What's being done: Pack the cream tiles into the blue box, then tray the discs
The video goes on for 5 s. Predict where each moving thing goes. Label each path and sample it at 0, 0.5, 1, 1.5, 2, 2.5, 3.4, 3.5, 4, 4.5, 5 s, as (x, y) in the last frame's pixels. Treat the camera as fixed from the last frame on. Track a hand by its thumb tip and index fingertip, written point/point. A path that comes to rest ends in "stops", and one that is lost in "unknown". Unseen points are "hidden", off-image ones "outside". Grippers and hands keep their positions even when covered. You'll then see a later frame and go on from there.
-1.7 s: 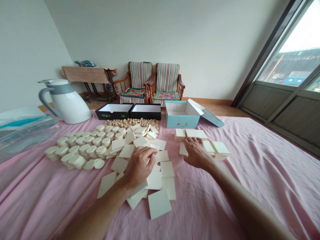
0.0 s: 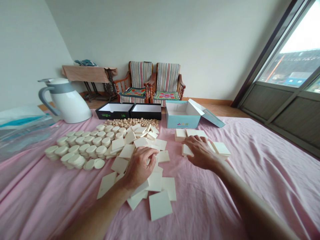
cream square tile: (163, 156) (163, 156) (164, 157) (171, 161) (190, 147) (190, 148) hidden hidden hidden hidden hidden
cream square tile: (169, 189) (169, 189) (169, 189) (169, 189) (169, 189) (169, 189) (191, 148) (191, 149) (191, 147) (191, 147) hidden
cream square tile: (161, 205) (161, 205) (161, 205) (161, 205) (161, 205) (161, 205) (161, 205) (161, 205) (161, 206) (178, 167) (185, 149)
right hand: (189, 155)/(184, 147) (188, 157)/(183, 155) (166, 164)/(165, 156) (180, 169)/(165, 155) (190, 155)/(185, 144) (179, 190)/(169, 174) (193, 153)/(189, 142) (190, 154)/(186, 145) (166, 224)/(162, 201) (184, 173)/(179, 165) (186, 158)/(181, 148)

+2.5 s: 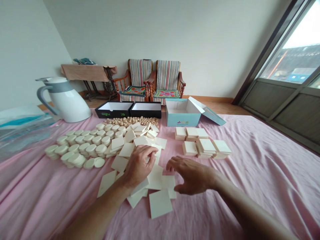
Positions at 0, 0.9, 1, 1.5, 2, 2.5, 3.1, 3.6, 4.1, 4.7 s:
cream square tile: (169, 186) (191, 146) (191, 147) (191, 146) (191, 146) hidden hidden hidden hidden hidden
cream square tile: (161, 203) (161, 203) (161, 203) (161, 205) (177, 166) (185, 148) (186, 146) stops
small cream square tile: (161, 143) (161, 143) (161, 143) (161, 143) (161, 143) (161, 143) (161, 143) (159, 143) (166, 133) (165, 135)
right hand: (179, 188)/(169, 172) (193, 151)/(189, 140) (190, 153)/(186, 143) (166, 222)/(162, 199) (184, 171)/(179, 164) (186, 157)/(181, 147) (178, 148)/(174, 142) (162, 148)/(162, 139) (169, 137)/(165, 130) (156, 132)/(152, 125)

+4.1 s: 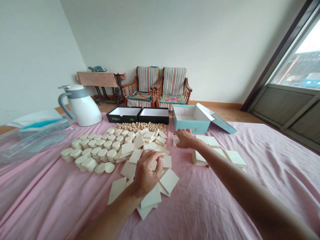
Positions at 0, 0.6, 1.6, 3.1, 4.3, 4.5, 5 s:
small cream square tile: hidden hidden hidden (155, 136) (155, 136) (160, 135) (171, 133)
left hand: (160, 158)/(165, 156) (159, 158)/(165, 156) (159, 158)/(165, 157) (160, 159)/(166, 158) (160, 158)/(166, 158) (159, 157)/(164, 156) (155, 154)/(159, 151)
right hand: (178, 144)/(173, 137) (164, 139)/(160, 131) (157, 144)/(161, 140) (169, 142)/(168, 132) (165, 139)/(164, 133) unknown

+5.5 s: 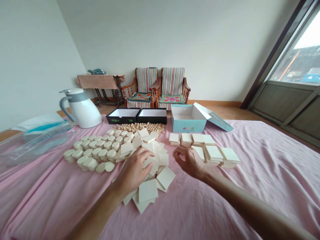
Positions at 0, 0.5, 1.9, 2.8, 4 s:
small cream square tile: (153, 166) (152, 165) (176, 136) stops
cream square tile: hidden hidden (153, 163) (164, 156) (181, 156)
left hand: (151, 162)/(155, 156) (154, 169)/(153, 155) (173, 142)/(174, 130) (166, 166)/(171, 150) (165, 163)/(171, 155)
right hand: (176, 153)/(175, 156) (179, 171)/(180, 178) (181, 172)/(179, 177) (186, 175)/(188, 181) (189, 176)/(194, 182)

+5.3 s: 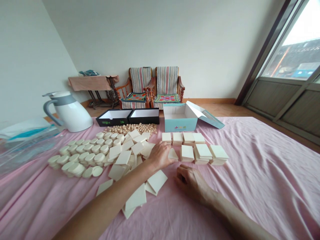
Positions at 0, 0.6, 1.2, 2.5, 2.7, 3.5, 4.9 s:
cream square tile: hidden hidden (162, 156) (173, 155) (173, 155) hidden hidden
cream square tile: (158, 180) (158, 180) (158, 180) (158, 180) (159, 180) (174, 154) hidden
left hand: (176, 161)/(172, 151) (168, 160)/(168, 151) (164, 163)/(166, 152) (158, 193)/(168, 171) (159, 194)/(167, 174) (162, 152)/(168, 144) (178, 163)/(177, 151)

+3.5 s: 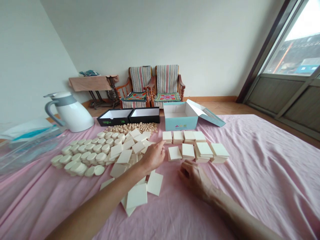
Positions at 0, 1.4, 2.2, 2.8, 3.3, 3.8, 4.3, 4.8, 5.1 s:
cream square tile: (154, 183) (154, 183) (154, 183) (155, 184) (175, 150) (174, 150) (174, 150) (174, 150) hidden
cream square tile: hidden (151, 170) (151, 170) (151, 170) (151, 170) (152, 169) (159, 173) (169, 150) (174, 150)
left hand: (163, 150)/(169, 143) (179, 161)/(178, 149) (177, 161)/(179, 145) (156, 198)/(161, 181) (178, 157)/(178, 145) (151, 175)/(156, 168) (158, 182)/(168, 165) (171, 157)/(177, 142) (178, 158)/(181, 140)

